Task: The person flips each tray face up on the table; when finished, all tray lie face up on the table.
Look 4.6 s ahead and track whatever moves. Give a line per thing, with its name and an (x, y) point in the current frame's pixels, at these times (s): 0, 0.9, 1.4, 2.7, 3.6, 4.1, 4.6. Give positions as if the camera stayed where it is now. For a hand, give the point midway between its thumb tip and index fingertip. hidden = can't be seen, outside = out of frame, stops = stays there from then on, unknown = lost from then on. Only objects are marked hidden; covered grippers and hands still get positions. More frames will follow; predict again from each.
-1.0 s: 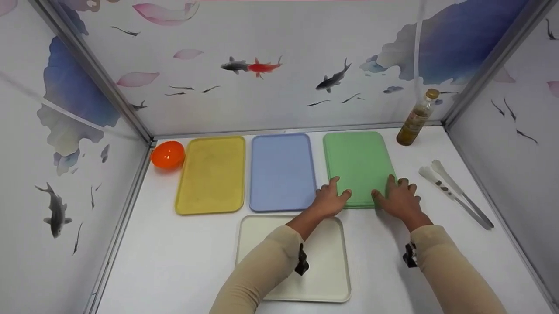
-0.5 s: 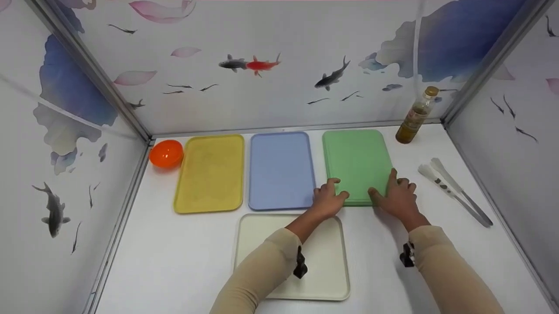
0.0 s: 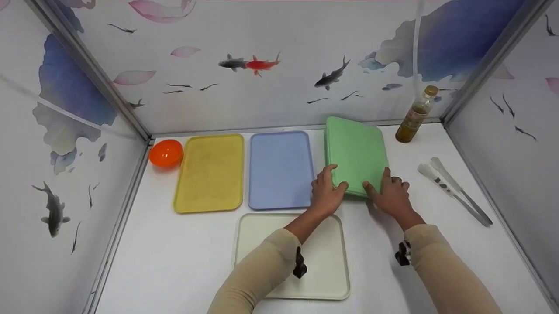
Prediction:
green plastic tray: (356, 157) (349, 147) (349, 143) (355, 140) (357, 133) stops
left hand: (345, 174) (346, 161) (356, 163) (353, 158) (356, 166) stops
right hand: (380, 176) (373, 166) (365, 165) (360, 137) (372, 133) (382, 129) (382, 129)

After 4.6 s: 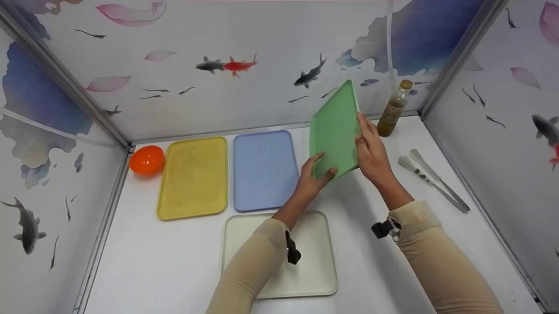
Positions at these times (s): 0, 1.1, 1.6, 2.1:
green plastic tray: (336, 132) (334, 143) (334, 157) (333, 163)
left hand: (334, 160) (323, 158) (322, 165) (323, 171)
right hand: (360, 124) (359, 161) (360, 172) (359, 178)

